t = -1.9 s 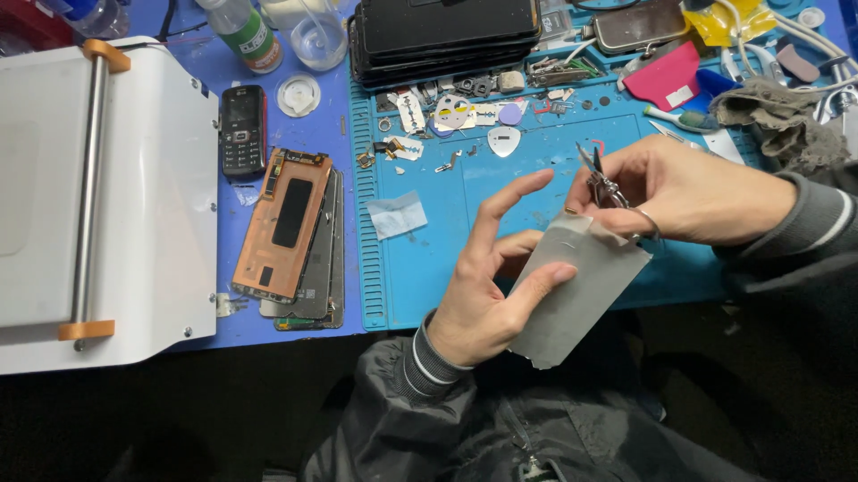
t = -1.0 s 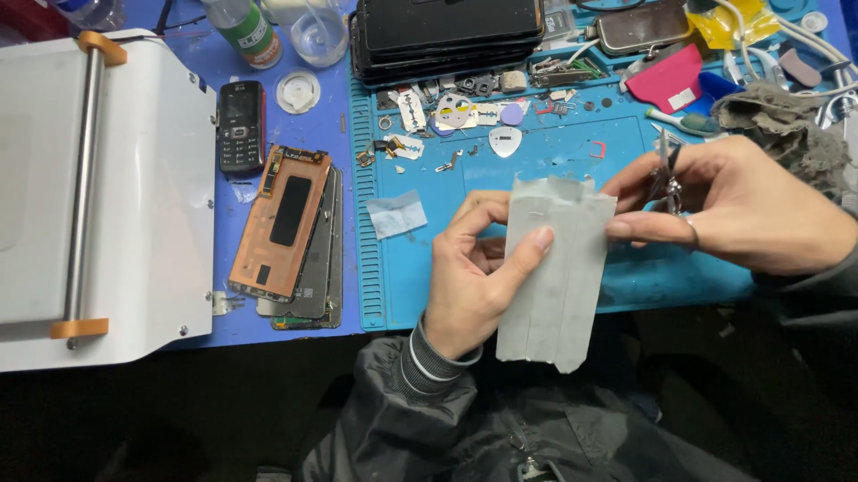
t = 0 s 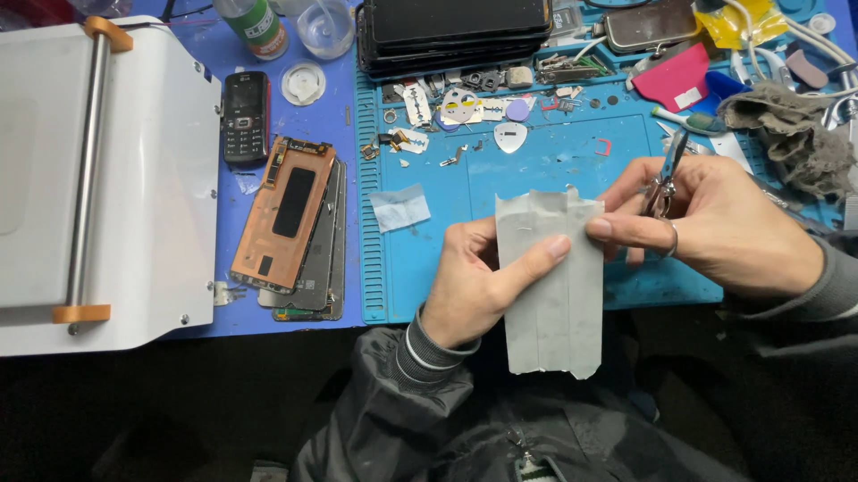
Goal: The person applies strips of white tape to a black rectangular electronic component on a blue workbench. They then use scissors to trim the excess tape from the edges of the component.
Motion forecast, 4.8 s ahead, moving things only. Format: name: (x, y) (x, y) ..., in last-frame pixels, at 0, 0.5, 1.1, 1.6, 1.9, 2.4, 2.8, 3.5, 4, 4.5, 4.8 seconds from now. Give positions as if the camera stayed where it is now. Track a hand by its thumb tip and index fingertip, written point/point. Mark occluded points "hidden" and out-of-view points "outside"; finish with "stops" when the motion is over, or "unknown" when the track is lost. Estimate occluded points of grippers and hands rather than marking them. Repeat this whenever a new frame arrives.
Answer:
white tape-covered rectangular component: (551, 285) (539, 289) (540, 293) (535, 292) (533, 292) (538, 297) (538, 297) (539, 298) (540, 299) (542, 309) (546, 309)
small metal scissors: (664, 190) (629, 234) (615, 242) (617, 243) (634, 247) (609, 251) (610, 253) (612, 256) (611, 254) (623, 253) (632, 259)
left hand: (562, 243)/(567, 229) (549, 241)/(558, 238) (549, 250)/(556, 240) (543, 251)/(556, 230) (544, 250)/(555, 233) (549, 253)/(557, 235) (548, 255)/(558, 233) (550, 256)/(559, 240) (552, 259)/(561, 241) (558, 269)/(564, 263) (564, 272)/(571, 270)
right hand: (593, 224)/(595, 217) (606, 294)/(637, 228) (592, 266)/(648, 247) (590, 265)/(642, 247) (594, 281)/(655, 257) (594, 270)/(610, 241) (590, 277)/(625, 249) (598, 280)/(629, 268) (593, 271)/(608, 253) (615, 286)/(649, 264) (617, 296)/(682, 260)

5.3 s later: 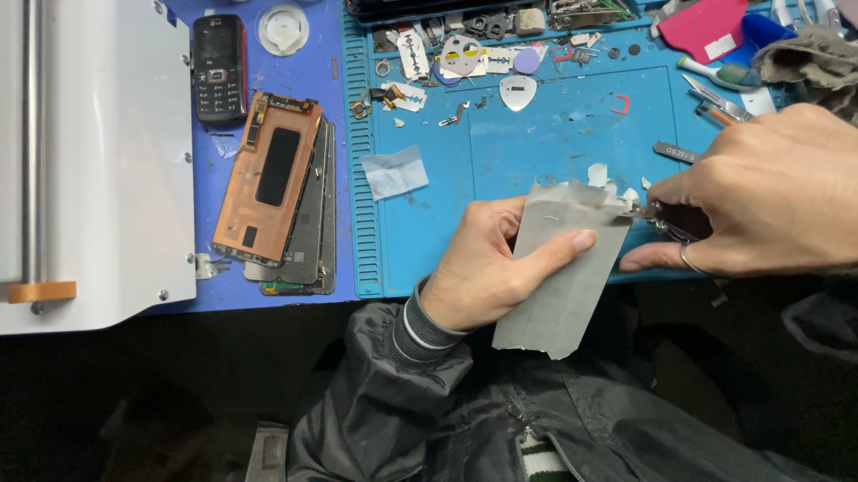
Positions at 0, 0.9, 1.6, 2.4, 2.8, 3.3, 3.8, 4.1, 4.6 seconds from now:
right hand: (629, 265)/(720, 223) (635, 280)/(703, 239) (635, 280)/(709, 223) (633, 288)/(709, 225) (648, 281)/(728, 219) (627, 280)/(707, 214) (631, 286)/(705, 213) (625, 286)/(703, 216) (631, 284)/(699, 218)

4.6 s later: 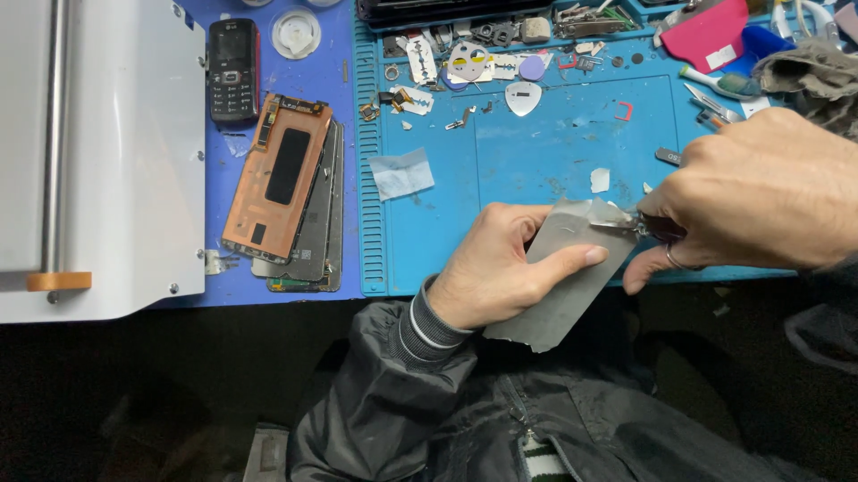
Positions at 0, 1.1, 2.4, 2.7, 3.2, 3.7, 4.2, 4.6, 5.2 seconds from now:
white tape-covered rectangular component: (560, 278) (561, 277) (550, 286) (552, 286) (566, 287) (556, 299) (555, 300) (556, 297) (563, 269)
small metal scissors: (642, 226) (634, 227) (626, 239) (627, 227) (663, 224) (648, 230) (649, 231) (647, 225) (702, 165)
left hand: (598, 249)/(595, 250) (600, 251)/(605, 245) (606, 259)/(588, 266) (606, 258)/(561, 268) (603, 252)/(581, 270) (603, 264)/(561, 284) (601, 264)/(563, 285) (603, 261)/(546, 272) (591, 220)/(595, 224)
right hand: (630, 289)/(696, 225) (625, 298)/(686, 231) (608, 314)/(693, 225) (620, 286)/(691, 229) (642, 287)/(733, 229) (639, 307)/(717, 235) (634, 310)/(712, 239) (631, 300)/(714, 233) (664, 229)/(774, 173)

